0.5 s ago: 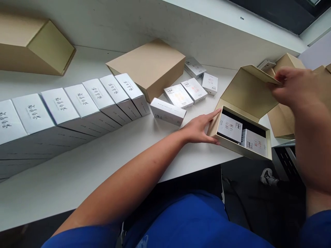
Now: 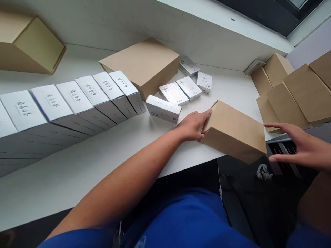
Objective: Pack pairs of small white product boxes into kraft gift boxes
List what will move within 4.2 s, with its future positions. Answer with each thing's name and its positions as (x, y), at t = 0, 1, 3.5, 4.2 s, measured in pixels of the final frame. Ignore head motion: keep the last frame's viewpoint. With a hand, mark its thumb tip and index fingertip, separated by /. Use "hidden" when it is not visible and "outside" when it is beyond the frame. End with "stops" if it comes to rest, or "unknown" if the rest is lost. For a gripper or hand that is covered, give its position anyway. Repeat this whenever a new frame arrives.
kraft gift box with hinged lid: (235, 131) (231, 127) (248, 129) (234, 138)
left hand: (206, 138)/(211, 109) (204, 132)/(212, 113) (216, 139)/(216, 111) (209, 126)/(212, 107)
right hand: (264, 161)/(261, 128) (245, 148)/(247, 117) (278, 135)/(271, 133) (237, 161)/(269, 136)

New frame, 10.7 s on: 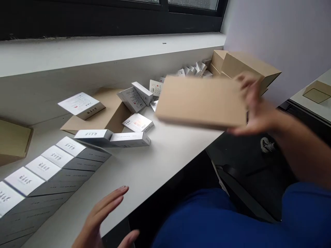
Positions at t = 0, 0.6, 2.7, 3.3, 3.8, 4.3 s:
kraft gift box with hinged lid: (202, 102) (174, 167) (192, 165) (219, 142) (216, 136) (202, 138)
small white product box: (130, 139) (130, 139) (130, 139) (130, 139) (142, 141) (133, 141)
right hand: (230, 130)/(239, 91) (205, 187)/(202, 156) (209, 120)/(213, 133) (235, 108)/(235, 117) (230, 111)/(234, 106) (185, 89)/(188, 78)

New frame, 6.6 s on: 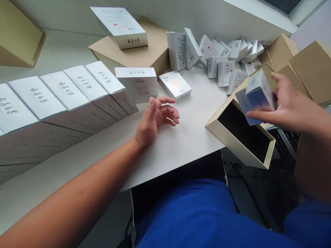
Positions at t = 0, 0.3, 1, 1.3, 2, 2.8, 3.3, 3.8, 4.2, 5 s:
kraft gift box with hinged lid: (242, 131) (242, 131) (242, 131) (242, 131) (242, 131) (242, 131) (243, 134) (243, 123) (238, 124) (238, 124)
small white product box: (260, 91) (261, 128) (246, 135) (256, 147) (251, 132) stops
small white product box: (248, 107) (249, 137) (236, 133) (242, 140) (240, 132) stops
small white product box: (175, 85) (175, 85) (175, 85) (175, 85) (175, 85) (171, 89) (174, 66) (286, 65) (297, 111) (285, 100)
small white product box: (137, 83) (137, 83) (137, 83) (137, 83) (137, 83) (137, 83) (137, 83) (137, 83) (123, 71) (174, 89)
left hand: (157, 91)/(175, 104) (167, 101)/(185, 114) (168, 103)/(188, 120) (174, 108)/(189, 123) (179, 107)/(179, 113) (195, 132)/(199, 124) (220, 140)/(228, 126) (228, 143)/(210, 142) (176, 92)/(172, 68) (185, 108)/(173, 76)
right hand: (248, 116)/(267, 73) (252, 147)/(255, 112) (236, 143)/(231, 124) (231, 124)/(237, 135) (176, 94)/(182, 73) (176, 103)/(173, 85) (175, 84)/(177, 61) (269, 94)/(287, 60) (273, 123)/(290, 91) (257, 120)/(294, 89)

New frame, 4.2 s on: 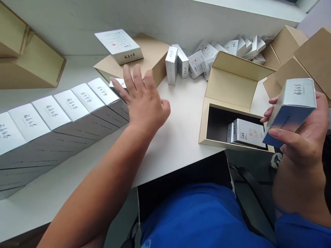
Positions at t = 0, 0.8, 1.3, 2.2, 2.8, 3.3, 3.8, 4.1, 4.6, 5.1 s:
small white product box: (290, 110) (279, 98) (232, 98) (183, 98) (190, 101) (185, 102) (232, 93) (237, 132) (226, 130) (222, 119)
small white product box: (119, 85) (171, 96) (180, 100) (176, 109) (186, 116) (182, 116) (206, 94) (217, 123) (212, 132) (215, 137)
left hand: (169, 98)/(163, 76) (182, 112)/(169, 83) (191, 115)/(179, 92) (193, 115)/(162, 68) (195, 130)/(186, 83) (188, 127)/(188, 107) (187, 117)/(188, 105) (187, 115)/(188, 104) (188, 118)/(187, 106) (188, 118)/(188, 107)
right hand: (264, 125)/(284, 89) (250, 121)/(290, 85) unknown

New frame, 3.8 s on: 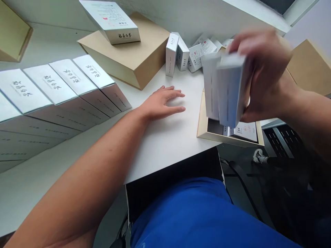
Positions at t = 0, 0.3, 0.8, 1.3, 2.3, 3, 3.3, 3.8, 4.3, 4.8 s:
small white product box: (245, 131) (245, 131) (245, 131) (245, 131) (245, 131) (245, 131) (242, 126) (237, 127) (243, 128) (245, 129)
small white product box: (234, 88) (234, 126) (223, 124) (219, 114) (226, 100) (217, 118) stops
small white product box: (212, 86) (218, 116) (211, 126) (216, 129) stops
left hand: (185, 110)/(185, 99) (185, 109)/(185, 98) (187, 111)/(184, 100) (186, 112)/(184, 101) (187, 115)/(186, 101) (189, 117)/(187, 101) (188, 117)/(186, 101) (190, 116)/(185, 100) (189, 116)/(184, 99) (188, 114)/(183, 99)
right hand: (218, 99)/(215, 61) (236, 123)/(216, 118) (226, 116)/(202, 123) (223, 115)/(219, 100) (225, 117)/(226, 95) (230, 118)/(224, 104) (230, 125)/(230, 109) (223, 124)/(226, 106) (230, 117)/(233, 105) (237, 120)/(239, 102)

